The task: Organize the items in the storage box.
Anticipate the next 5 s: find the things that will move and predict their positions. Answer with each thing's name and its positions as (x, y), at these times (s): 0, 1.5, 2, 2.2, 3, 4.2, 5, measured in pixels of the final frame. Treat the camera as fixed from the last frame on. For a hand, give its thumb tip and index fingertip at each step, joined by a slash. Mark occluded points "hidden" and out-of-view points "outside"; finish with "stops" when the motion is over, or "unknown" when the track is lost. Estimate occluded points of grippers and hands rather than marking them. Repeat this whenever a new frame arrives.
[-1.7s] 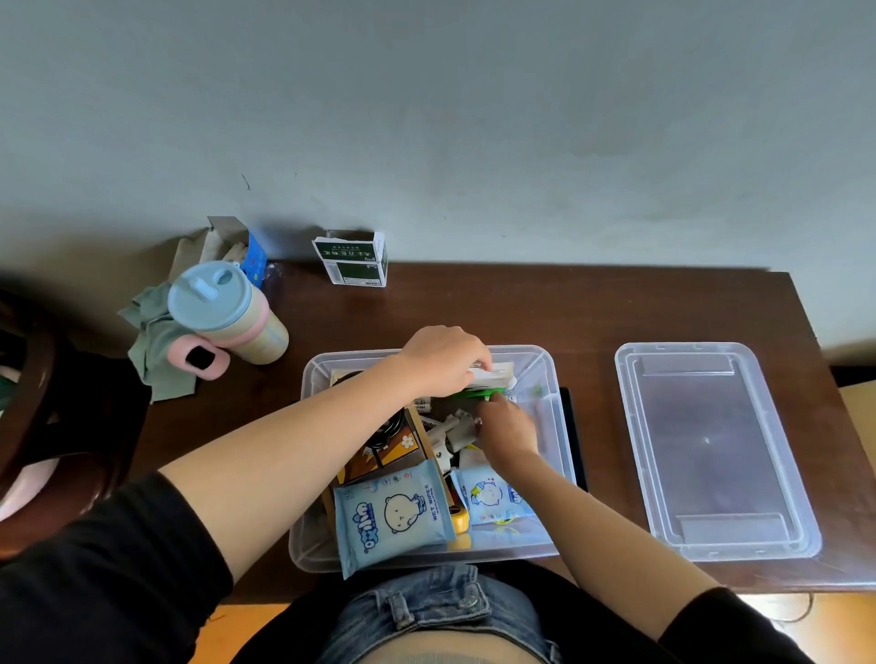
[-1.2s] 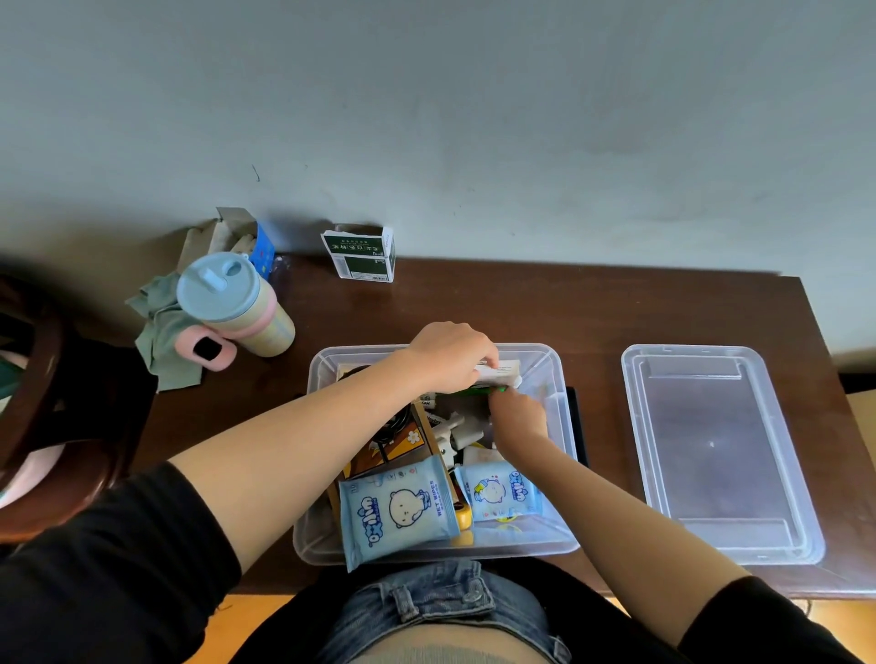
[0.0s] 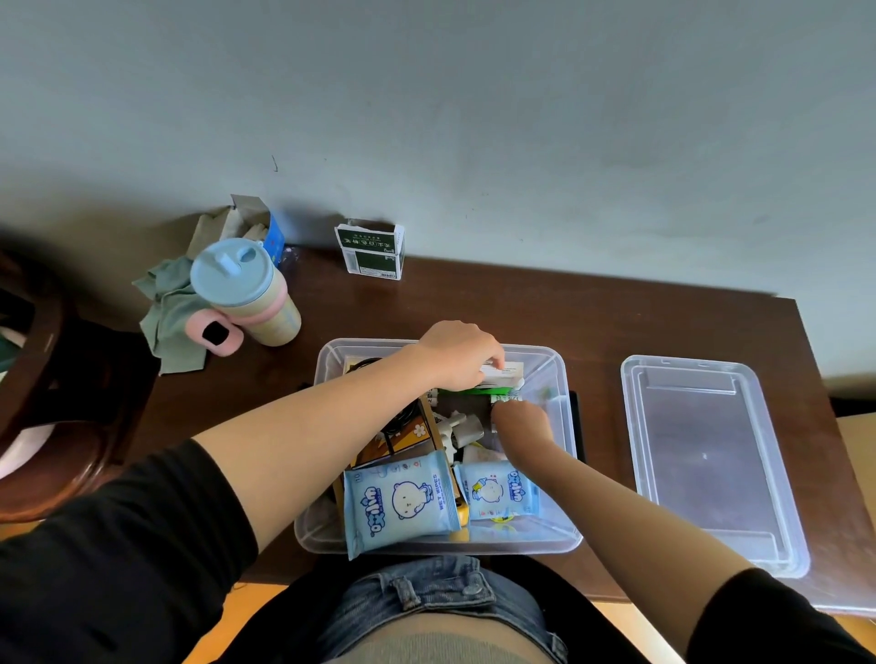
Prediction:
left hand: (484, 361)/(505, 357) (481, 366)/(504, 362) (484, 366)/(505, 360) (484, 369)/(505, 360) (485, 365)/(503, 359) (478, 362)/(491, 337) (476, 362)/(489, 340)
right hand: (506, 422)/(504, 424) (462, 433)/(472, 425) (475, 418)/(481, 402) (484, 415)/(476, 407) (522, 440)/(507, 429) (501, 443)/(491, 432) (452, 433)/(453, 439)

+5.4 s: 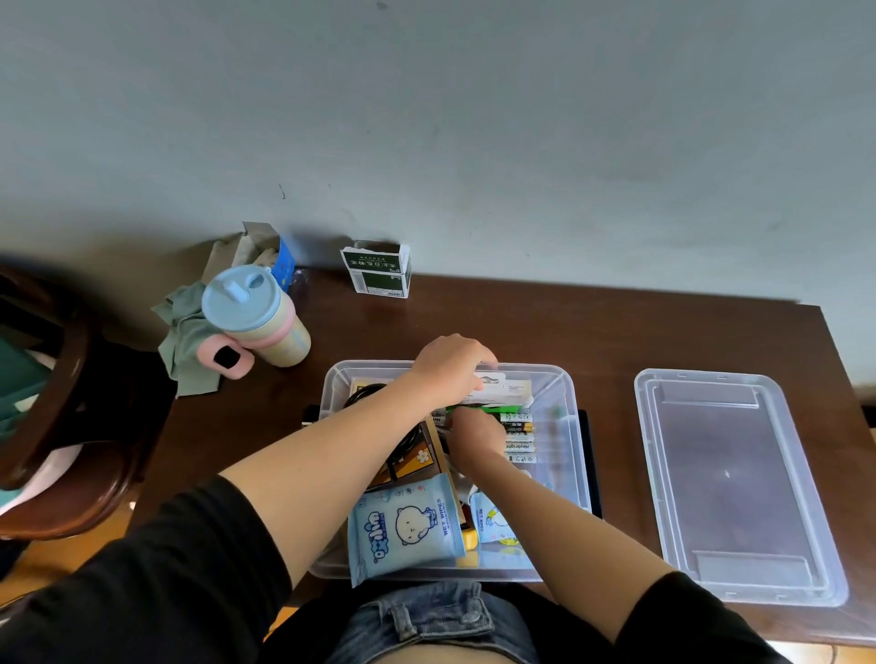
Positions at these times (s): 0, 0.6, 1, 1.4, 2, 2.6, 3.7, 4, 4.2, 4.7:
left hand: (481, 380)/(495, 357) (481, 380)/(496, 359) (482, 380)/(496, 357) (482, 381)/(495, 358) (481, 382)/(495, 360) (482, 383)/(493, 363) (483, 382)/(492, 362) (482, 381)/(493, 362) (483, 381)/(496, 362) (493, 482)/(467, 473)
right hand: (465, 434)/(456, 434) (517, 447)/(517, 441) (530, 448)/(522, 443) (504, 450)/(510, 446) (513, 452)/(501, 447) (447, 431)/(439, 412) (458, 432)/(457, 426) (454, 421)/(460, 422) (478, 418)/(477, 423) (524, 424)/(524, 417)

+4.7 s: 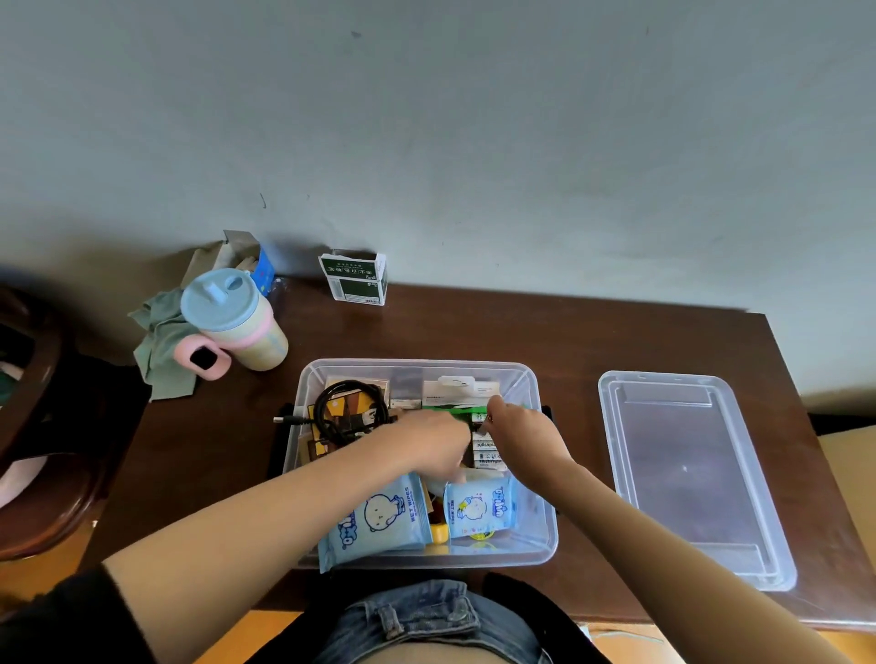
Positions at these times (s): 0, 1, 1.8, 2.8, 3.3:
small blue wet wipes pack: (479, 505) (485, 507) (459, 443) (462, 436) (466, 436)
left hand: (461, 472)/(436, 465) (485, 511)/(464, 484) (460, 421)/(454, 413) (446, 420)/(444, 411) (441, 430)/(446, 423)
right hand: (492, 419)/(492, 413) (515, 428)/(493, 407) (509, 440)/(505, 441) (495, 458)/(488, 443) (494, 472)/(488, 465)

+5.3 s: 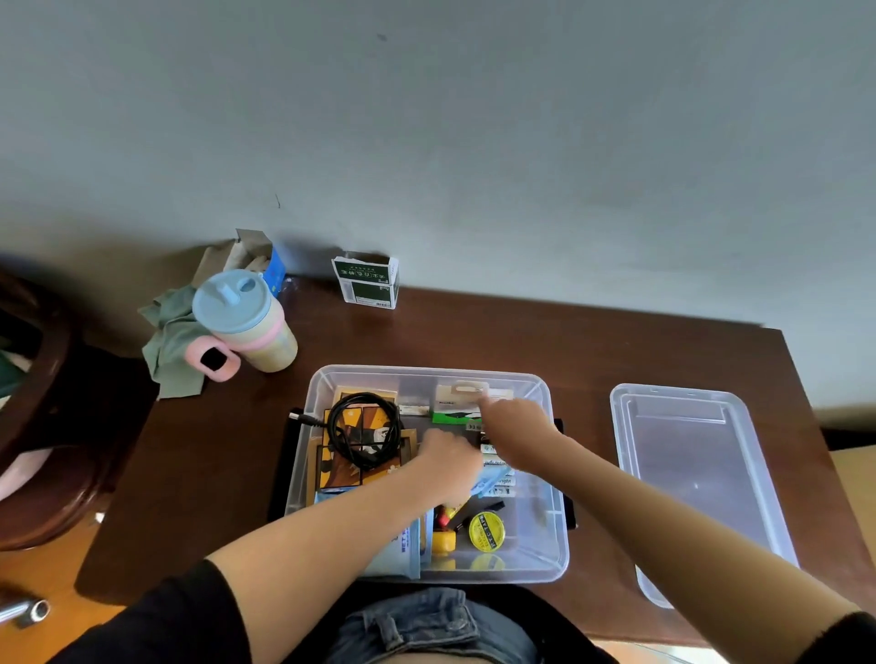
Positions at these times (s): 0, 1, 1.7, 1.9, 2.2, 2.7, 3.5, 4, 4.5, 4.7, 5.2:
small blue wet wipes pack: (489, 478) (474, 444) (475, 444) (475, 443) (476, 445) (478, 445) (494, 471) hidden hidden hidden hidden
left hand: (452, 467)/(454, 464) (453, 437)/(452, 440) (450, 436)/(451, 443) (448, 436)/(449, 441) (453, 439)/(451, 446) (458, 441)/(451, 442) (456, 473)/(456, 475) (458, 482)/(451, 484) (453, 502)/(457, 505) (456, 489)/(459, 474) (455, 492)/(462, 471)
right hand: (507, 422)/(486, 398) (508, 489)/(500, 485) (501, 514)/(488, 509) (494, 528)/(490, 519) (493, 527)/(492, 512) (486, 527)/(482, 515) (468, 418)/(458, 417) (424, 425)/(420, 404) (414, 429)/(411, 425) (432, 441)/(418, 434) (445, 437)/(447, 432)

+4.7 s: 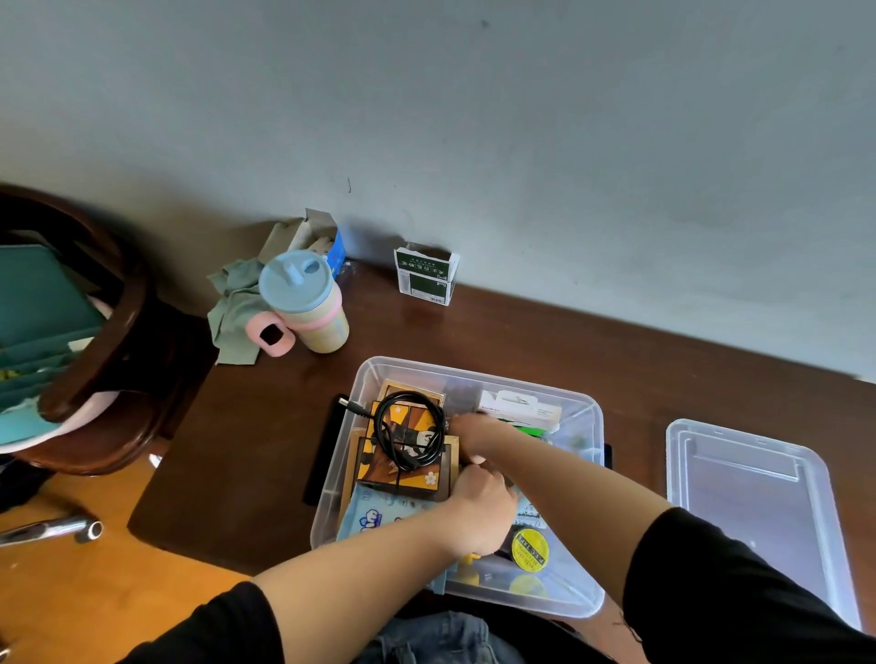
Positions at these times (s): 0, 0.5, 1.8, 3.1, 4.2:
small blue wet wipes pack: hidden hidden (513, 445) (504, 468) (504, 468)
orange and blue printed box: (402, 449) (402, 449) (402, 449) (381, 433) (391, 420)
round yellow tin: (530, 549) (530, 549) (530, 549) (486, 494) (490, 519)
left hand: (489, 502)/(494, 487) (489, 505)/(498, 484) (525, 470)/(530, 467) (492, 521)/(479, 468) (489, 530)/(474, 485)
right hand: (471, 448)/(457, 438) (485, 446)/(487, 441) (547, 507)/(541, 493) (541, 512)/(549, 519) (539, 510)/(531, 507)

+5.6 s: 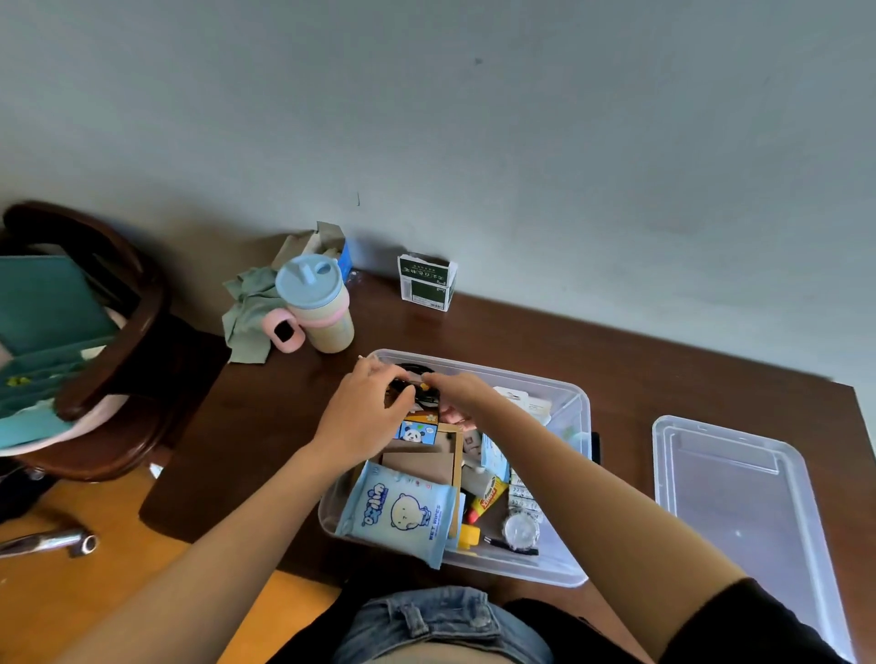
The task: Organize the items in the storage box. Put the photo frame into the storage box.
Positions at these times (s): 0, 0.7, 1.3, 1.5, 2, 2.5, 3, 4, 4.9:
large blue wet wipes pack: (397, 512) (397, 512) (397, 512) (404, 518) (471, 478) (525, 487) (491, 511) stops
wooden photo frame: (420, 464) (420, 464) (429, 462) (422, 464) (474, 426) (508, 434) (492, 440) (471, 434) (471, 434)
coiled black cable: (415, 387) (526, 454) hidden hidden hidden hidden hidden hidden hidden
orange and blue printed box: (416, 422) (545, 501) (535, 528) stops
wooden box with pink rose: (410, 395) (410, 395) (410, 395) (410, 395) (410, 395) (411, 405) (416, 400) (500, 468) (513, 486)
left hand: (410, 385)/(411, 376) (432, 410)/(413, 421) (436, 448)/(408, 394) (415, 510)/(407, 403) (463, 450)/(450, 367) (410, 409)/(405, 394) (442, 424)/(410, 363) (443, 401)/(446, 376) (407, 423)/(408, 392)
right hand: (421, 373)/(436, 405) (520, 450)/(524, 452) (448, 451)/(473, 463) (428, 507)/(456, 506) (476, 453)/(463, 450) (518, 454)/(537, 431) (499, 398)/(502, 373) (508, 456)/(503, 416) (481, 386)/(468, 383)

